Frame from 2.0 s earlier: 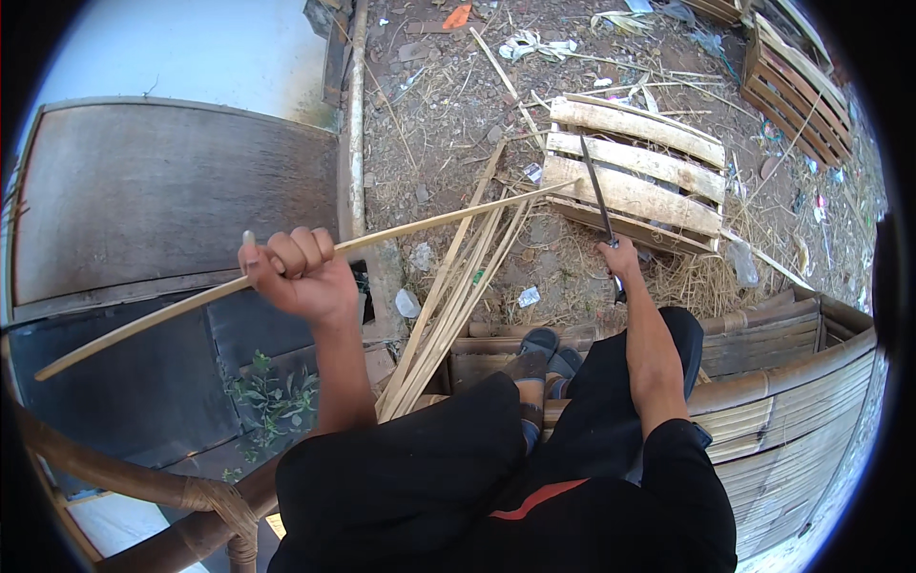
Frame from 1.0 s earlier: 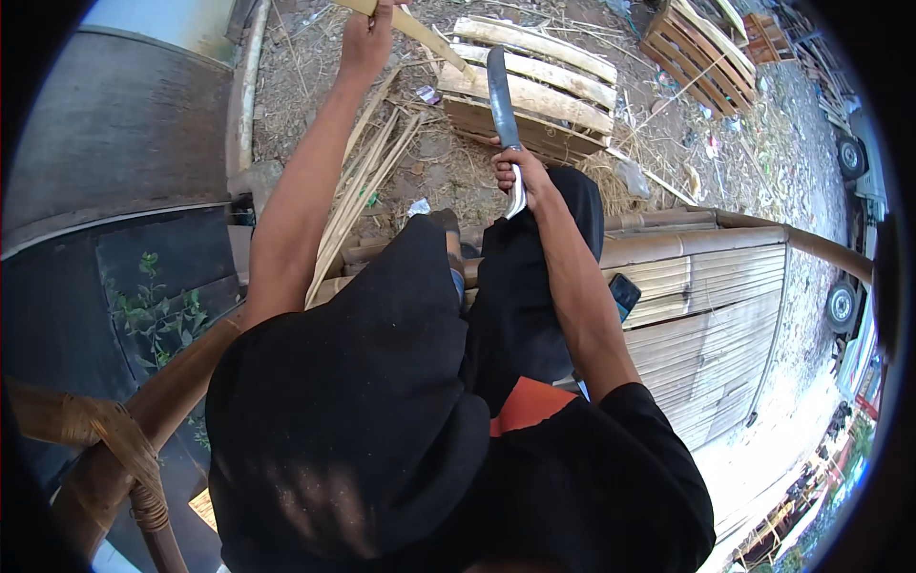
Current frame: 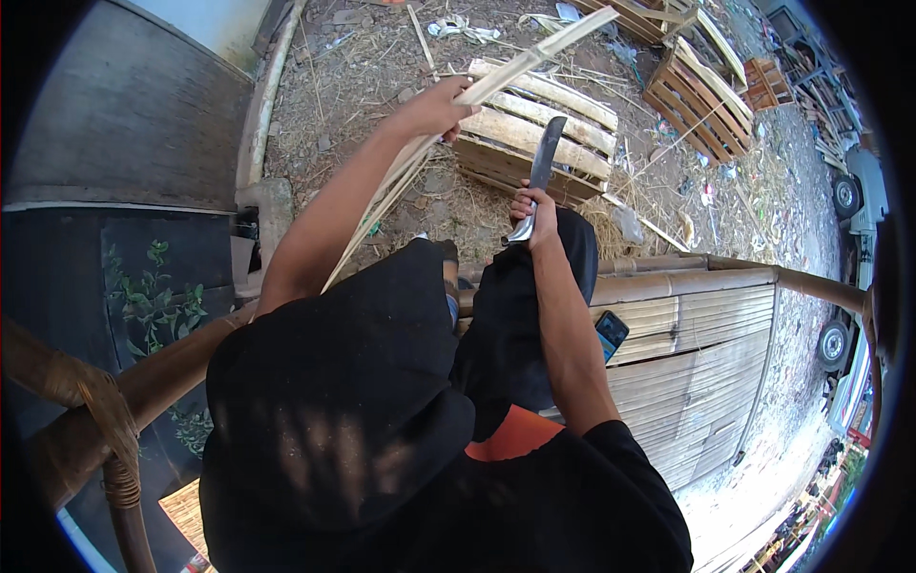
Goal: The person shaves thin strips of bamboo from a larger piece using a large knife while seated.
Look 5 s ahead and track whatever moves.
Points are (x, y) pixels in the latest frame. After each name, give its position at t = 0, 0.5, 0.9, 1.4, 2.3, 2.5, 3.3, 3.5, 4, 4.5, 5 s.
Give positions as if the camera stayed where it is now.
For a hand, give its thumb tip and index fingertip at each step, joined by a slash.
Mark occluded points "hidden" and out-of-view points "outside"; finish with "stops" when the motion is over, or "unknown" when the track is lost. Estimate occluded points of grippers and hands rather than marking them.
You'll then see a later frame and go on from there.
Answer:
large machete knife: (541, 175) (553, 172) (558, 177) (448, 141) (447, 165) (553, 106) (462, 149) (408, 231) (482, 123) (514, 109) (511, 124)
long flat bamboo strip: (447, 112) (466, 207) (468, 223) (447, 185) (436, 189) (443, 210) (447, 214) (457, 206) (449, 217) (453, 224) (457, 205)
left hand: (480, 111)/(474, 95) (477, 208)/(486, 188) (460, 233)/(465, 240) (444, 194)/(449, 207) (439, 203)/(439, 217) (441, 217)/(443, 229) (438, 215)/(441, 238) (443, 221)/(444, 241) (442, 218)/(444, 239) (446, 232)/(452, 249) (450, 220)/(451, 235)
right hand: (526, 188)/(525, 180) (547, 172)/(532, 173) (546, 171)/(545, 175) (494, 211)/(496, 194) (521, 186)/(531, 174) (574, 162)/(587, 162) (519, 196)/(537, 186) (468, 238)/(496, 221) (525, 166)/(553, 177) (548, 148)/(574, 164) (549, 164)/(572, 175)

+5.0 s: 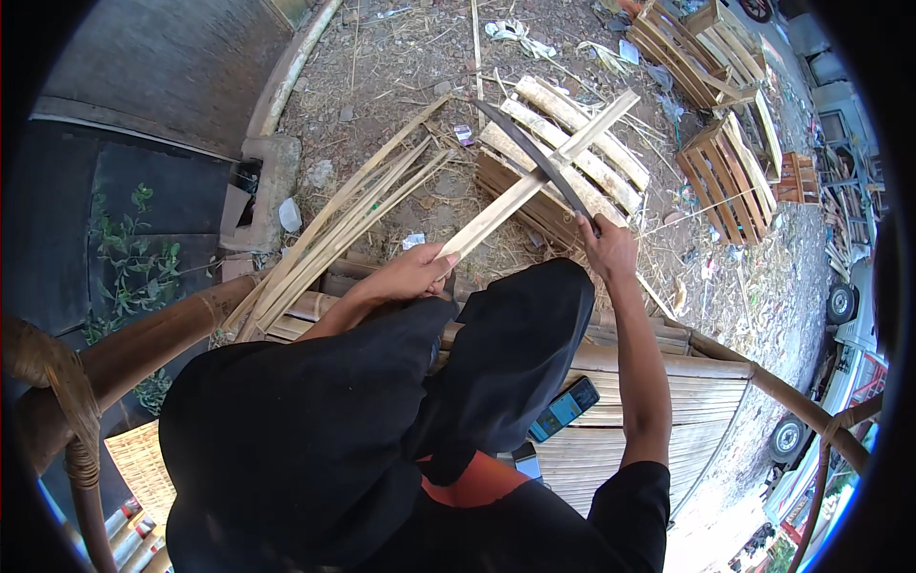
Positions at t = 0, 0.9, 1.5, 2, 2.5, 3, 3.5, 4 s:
large machete knife: (544, 165) (424, 237) (436, 236) (618, 175) (428, 226) (527, 178) (546, 162) (538, 172)
long flat bamboo strip: (465, 241) (487, 244) (491, 236) (475, 240) (478, 230) (459, 252) (472, 243) (471, 239)
left hand: (454, 256)/(451, 270) (464, 265)/(460, 276) (460, 269)/(456, 275) (460, 259)/(457, 266) (460, 262)/(454, 259) (463, 272)/(456, 258) (464, 261)/(464, 267) (452, 244)/(468, 259)
right hand: (571, 220)/(589, 235) (484, 269)/(514, 271) (502, 261)/(533, 261) (611, 232)/(624, 239) (503, 278)/(515, 254) (565, 267)/(576, 257) (573, 246)/(585, 245) (549, 234)/(558, 236)

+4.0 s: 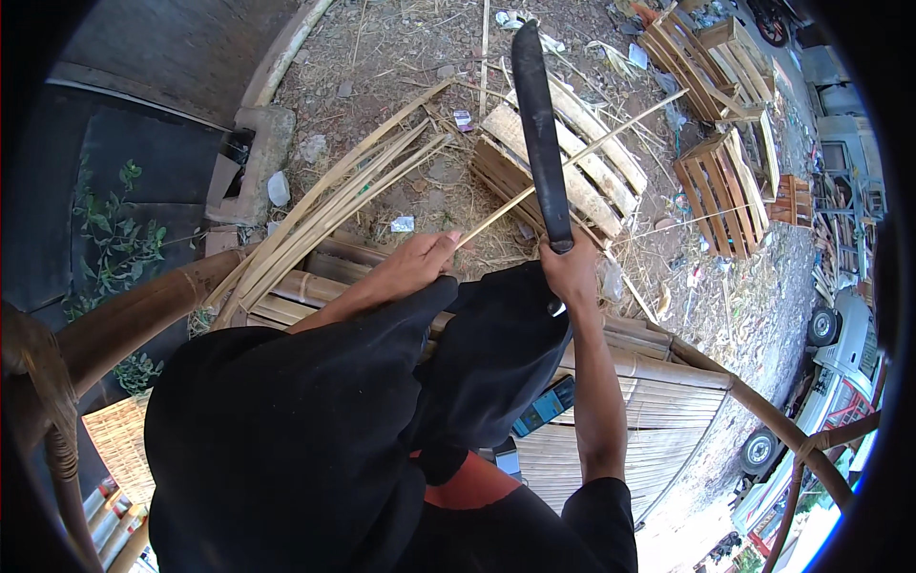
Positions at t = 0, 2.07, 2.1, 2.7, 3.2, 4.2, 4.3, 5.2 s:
large machete knife: (548, 169) (547, 169) (536, 167) (569, 153) (565, 146) (572, 132) (602, 133) (560, 124)
long flat bamboo strip: (475, 231) (469, 242) (468, 240) (473, 226) (477, 221) (482, 212) (486, 215) (474, 212)
left hand: (455, 235)/(469, 250) (462, 239)/(447, 258) (458, 238)/(444, 257) (469, 218)/(470, 231) (482, 201)/(487, 214) (493, 188)/(504, 205) (495, 185)/(505, 201) (490, 185)/(498, 201)
right hand: (553, 233)/(561, 236) (559, 229)/(565, 230) (551, 231)/(558, 230) (540, 224)/(545, 226) (540, 216)/(545, 221) (555, 207)/(559, 207) (559, 202)/(563, 209) (543, 201)/(549, 205)

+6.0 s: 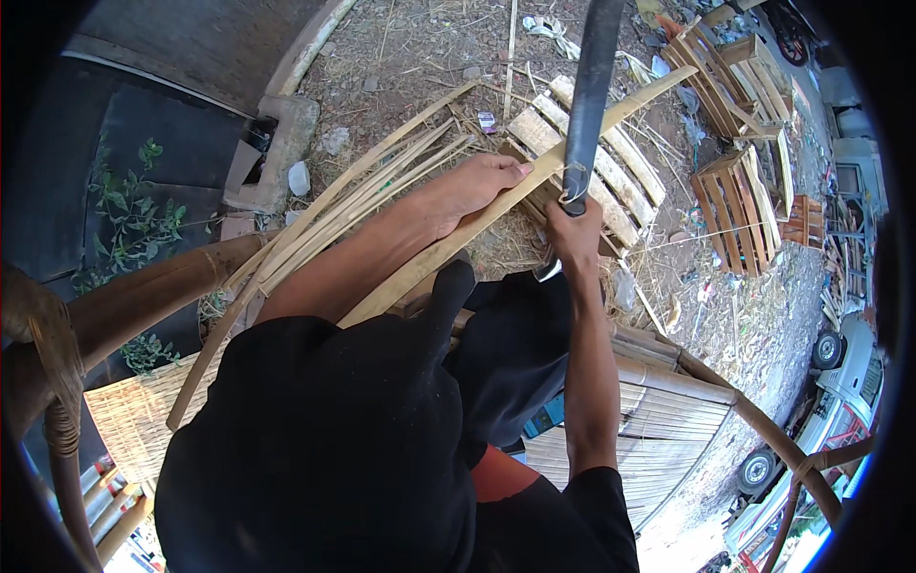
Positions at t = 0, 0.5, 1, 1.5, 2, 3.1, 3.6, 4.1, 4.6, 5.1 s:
large machete knife: (584, 132) (560, 137) (585, 139) (539, 135) (514, 119) (459, 125) (659, 144) (605, 141) (459, 120) (475, 143)
long flat bamboo strip: (501, 205) (493, 208) (501, 209) (494, 204) (482, 188) (453, 128) (420, 74) (460, 79) (495, 154) (539, 148)
left hand: (525, 171)/(532, 186) (518, 173)/(526, 186) (531, 175)/(534, 190) (533, 165)/(541, 177) (537, 112)/(531, 124) (486, 3)/(490, 10) (446, 4)/(454, 13) (474, 37)/(484, 55) (528, 115)/(533, 141) (533, 139)/(531, 163)
right hand: (546, 203)/(555, 214) (529, 219)/(535, 227) (549, 208)/(553, 216) (522, 220)/(531, 220) (491, 216)/(501, 217) (449, 239)/(463, 237) (625, 187)/(630, 192) (591, 201)/(598, 204) (546, 192)/(565, 179) (572, 195)/(586, 182)

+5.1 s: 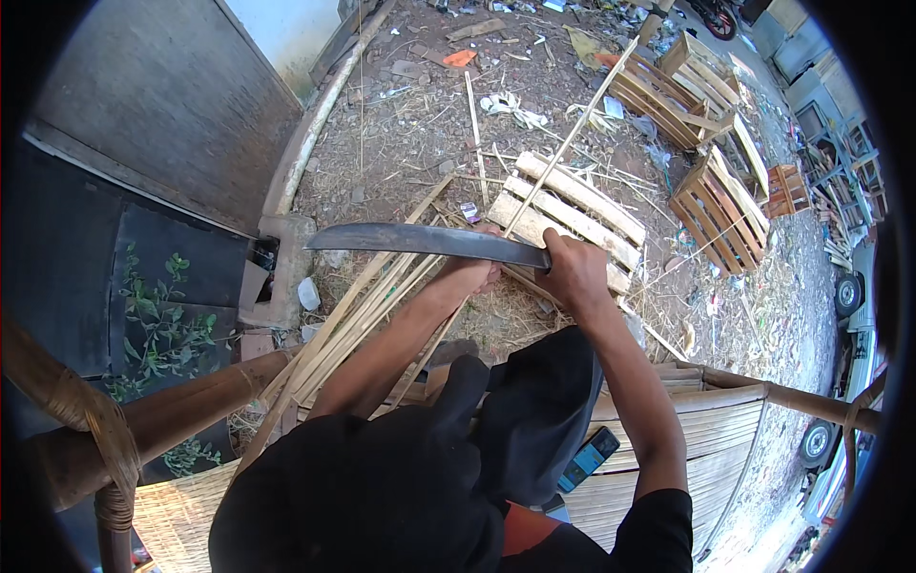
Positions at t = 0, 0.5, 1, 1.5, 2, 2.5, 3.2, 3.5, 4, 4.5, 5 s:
large machete knife: (451, 242) (567, 181) (509, 205) (482, 271) (638, 224) (602, 209) (483, 261) (479, 262) (516, 235) (554, 221) (549, 230)
long flat bamboo strip: (504, 233) (498, 268) (473, 278) (483, 307) (470, 346) (483, 318) (471, 308) (470, 314) (470, 327) (474, 334) (460, 348)
left hand: (497, 227)/(500, 249) (490, 259)/(496, 279) (470, 273)/(473, 295) (479, 331)/(483, 321) (448, 373)/(463, 370) (473, 330)/(471, 355) (471, 320)/(462, 342) (465, 325)/(459, 347) (462, 332)/(457, 357) (461, 341)/(456, 364) (460, 358)/(459, 370)
right hand: (543, 264)/(551, 250) (612, 243)/(620, 239) (578, 262)/(589, 254) (558, 303)/(569, 289) (615, 249)/(614, 265) (571, 255)/(575, 267) (556, 297)/(567, 280) (540, 311)/(552, 297) (563, 299)/(574, 287) (581, 288)/(594, 283) (577, 294)/(591, 285)

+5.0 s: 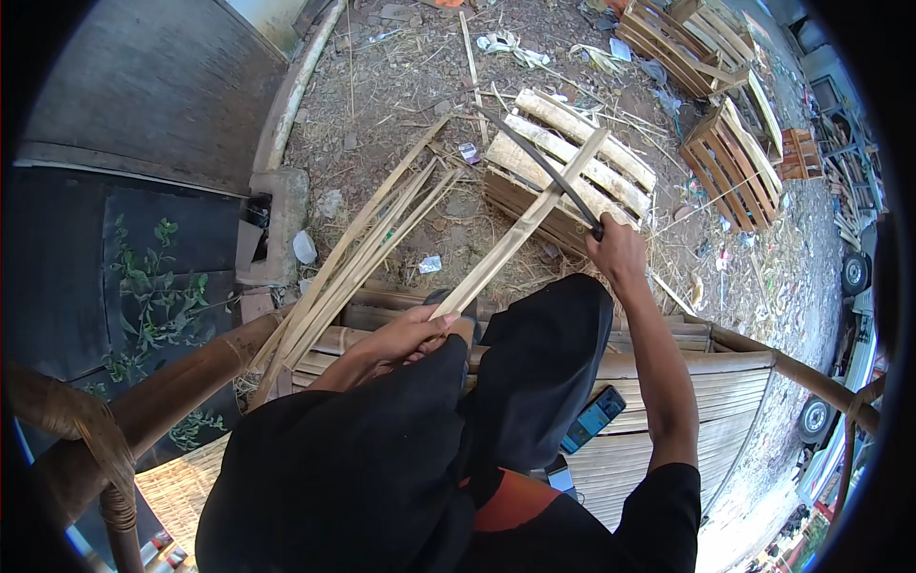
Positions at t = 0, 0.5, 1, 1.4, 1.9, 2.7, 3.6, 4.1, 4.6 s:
large machete knife: (552, 173) (476, 249) (609, 174) (566, 174) (445, 228) (485, 238) (554, 169) (613, 163) (485, 222)
long flat bamboo strip: (455, 302) (458, 306) (463, 311) (475, 291) (467, 276) (466, 276) (468, 295) stops
left hand: (455, 314)/(455, 326) (456, 325)/(461, 319) (451, 336)/(456, 330) (476, 299)/(478, 316) (473, 288)/(473, 303) (466, 290)/(459, 291) (466, 309)/(457, 310) (471, 322)/(460, 323) (474, 310)/(473, 323)
right hand: (584, 243)/(599, 234) (552, 274)/(562, 253) (582, 202)/(587, 222) (544, 226)/(555, 241) (524, 282)/(536, 267) (556, 275)/(567, 256) (598, 235)/(612, 230) (636, 226)/(647, 225) (544, 287)/(561, 269)

